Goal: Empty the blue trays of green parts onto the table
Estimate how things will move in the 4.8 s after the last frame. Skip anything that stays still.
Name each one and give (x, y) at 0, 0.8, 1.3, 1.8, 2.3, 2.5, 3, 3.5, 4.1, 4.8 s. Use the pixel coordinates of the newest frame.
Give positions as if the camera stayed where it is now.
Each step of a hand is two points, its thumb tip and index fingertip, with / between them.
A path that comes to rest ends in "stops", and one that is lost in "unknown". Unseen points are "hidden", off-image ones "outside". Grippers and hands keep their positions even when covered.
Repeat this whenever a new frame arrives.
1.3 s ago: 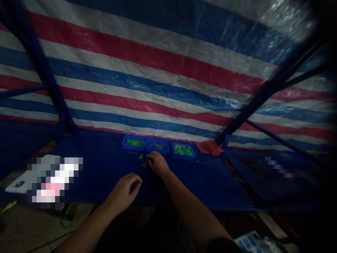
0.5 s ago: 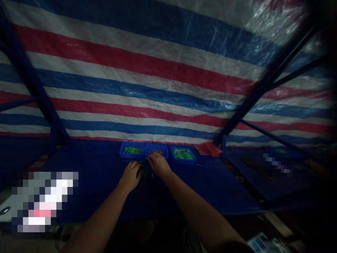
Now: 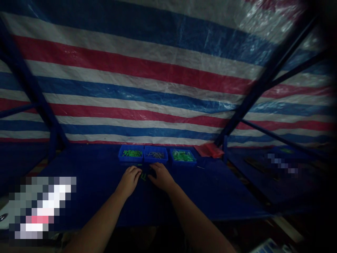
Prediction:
left hand: (140, 172)/(143, 172) (140, 167)/(144, 166) (139, 153)/(141, 151) (146, 175)/(149, 168) (141, 173)/(145, 173) (142, 172)/(145, 173) (138, 169)/(141, 168) (137, 154)/(139, 147) (140, 178)/(145, 174) (145, 175)/(147, 173)
right hand: (150, 175)/(149, 166) (156, 172)/(152, 172) (157, 170)/(153, 170) (155, 169)/(155, 168) (142, 152)/(142, 151) (139, 151)/(139, 150) (144, 166)/(141, 164) (148, 177)/(144, 176) (150, 171)/(149, 171) (148, 174)/(147, 174)

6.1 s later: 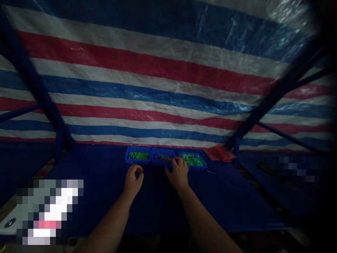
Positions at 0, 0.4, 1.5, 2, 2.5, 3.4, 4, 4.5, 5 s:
blue plastic tray: (138, 155) (139, 156) (157, 182) (155, 187) (153, 185) (152, 184) (151, 184) (156, 179) (153, 178)
blue plastic tray: (163, 157) (165, 163) (167, 165) (161, 172) (159, 171) (159, 172) (160, 172) (168, 165) (169, 159)
heap of green plastic parts: (138, 156) (140, 156) (157, 181) hidden hidden (149, 181) (149, 179) (157, 179) (154, 178)
bunch of small metal screws: (163, 157) (165, 165) (168, 169) (160, 177) (159, 175) (157, 176) hidden hidden hidden
left hand: (141, 172)/(142, 172) (136, 155)/(134, 146) (157, 183)/(144, 165) (157, 184)/(142, 164) (156, 182)/(141, 164) (155, 183)/(140, 165) (155, 183)/(145, 166) (155, 183)/(154, 178) (155, 194)/(157, 188)
right hand: (168, 168)/(169, 160) (168, 173)/(171, 169) (172, 177)/(176, 174) (168, 184)/(169, 178) (166, 184)/(170, 185) (166, 186)/(167, 187) (167, 186)/(168, 188) (173, 180)/(174, 179) (173, 175)/(175, 165)

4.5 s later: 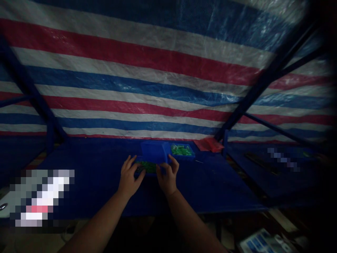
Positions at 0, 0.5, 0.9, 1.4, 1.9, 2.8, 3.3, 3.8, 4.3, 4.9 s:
blue plastic tray: (146, 167) (143, 167) (124, 163) (126, 165) (126, 164) (130, 166) (132, 167) (138, 170) (146, 159) (146, 157)
heap of green plastic parts: (147, 167) (144, 167) (126, 163) (128, 165) (129, 165) (133, 167) (136, 168) (139, 170) (146, 160) (141, 165)
left hand: (143, 170)/(143, 166) (143, 179)/(145, 174) (126, 173)/(126, 171) (127, 175)/(126, 176) (130, 176)/(128, 178) (132, 176)/(130, 178) (134, 178)/(132, 180) (137, 181)/(136, 184) (142, 174)/(143, 170) (146, 179)/(147, 168)
right hand: (160, 166)/(160, 165) (161, 162)/(163, 154) (157, 165)/(160, 154) (157, 166)/(159, 156) (157, 167)/(159, 157) (157, 167)/(158, 158) (157, 167)/(158, 158) (157, 167)/(158, 158) (163, 160)/(159, 158) (146, 174)/(152, 161)

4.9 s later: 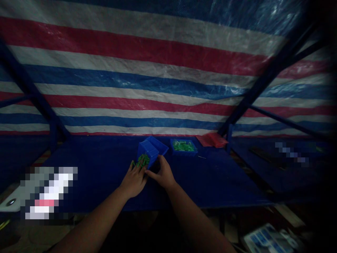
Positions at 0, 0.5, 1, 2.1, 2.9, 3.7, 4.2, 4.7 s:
blue plastic tray: (147, 154) (151, 151) (143, 157) (163, 150) (162, 148) (162, 147) (162, 146) (156, 154)
heap of green plastic parts: (143, 162) (145, 164) (140, 168) (146, 169) (148, 168) (149, 170) (149, 170) (143, 171)
left hand: (148, 175)/(149, 164) (146, 175)/(147, 164) (148, 175)/(132, 155) (149, 177)/(147, 156) (154, 172)/(153, 156) (151, 175)/(153, 162) (152, 173)/(153, 163) (151, 171)/(143, 152)
right hand: (147, 170)/(153, 157) (151, 166)/(157, 155) (151, 168)/(152, 156) (160, 160)/(169, 153) (161, 158)/(170, 153) (162, 158)/(170, 152) (162, 158)/(171, 151) (156, 165)/(165, 152)

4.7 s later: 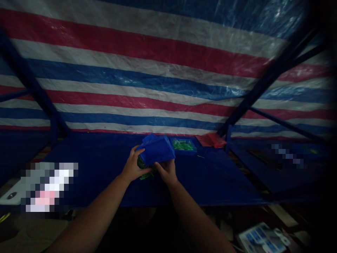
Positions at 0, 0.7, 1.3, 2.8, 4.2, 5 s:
blue plastic tray: (156, 151) (118, 142) (123, 143) (125, 141) stops
blue plastic tray: (150, 138) (156, 144) (156, 145) (151, 142) stops
blue plastic tray: (184, 146) (184, 146) (184, 146) (184, 144) (173, 142) (173, 143)
clear bag of green parts: (183, 145) (183, 145) (183, 145) (184, 143) (173, 141) (173, 141)
left hand: (151, 168)/(143, 149) (111, 148)/(109, 148) (119, 145)/(118, 147) (144, 147)/(143, 146) (132, 145)/(129, 145) (139, 148)/(140, 141)
right hand: (156, 163)/(165, 150) (158, 159)/(159, 151) (160, 155)/(164, 146) (179, 151)/(183, 147) (175, 154)/(178, 147) (175, 155)/(177, 147)

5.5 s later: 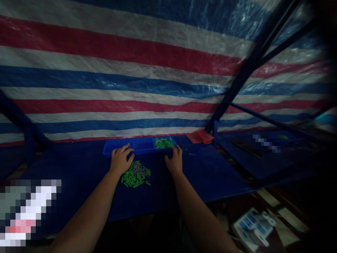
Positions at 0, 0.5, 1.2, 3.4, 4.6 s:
left hand: (132, 154)/(133, 150) (132, 172)/(132, 159) (145, 189)/(145, 168) (142, 186)/(143, 169) (141, 185)/(143, 170)
right hand: (167, 155)/(170, 147) (168, 154)/(173, 146) (160, 146)/(158, 136) (163, 149)/(156, 144) (167, 142)/(164, 137)

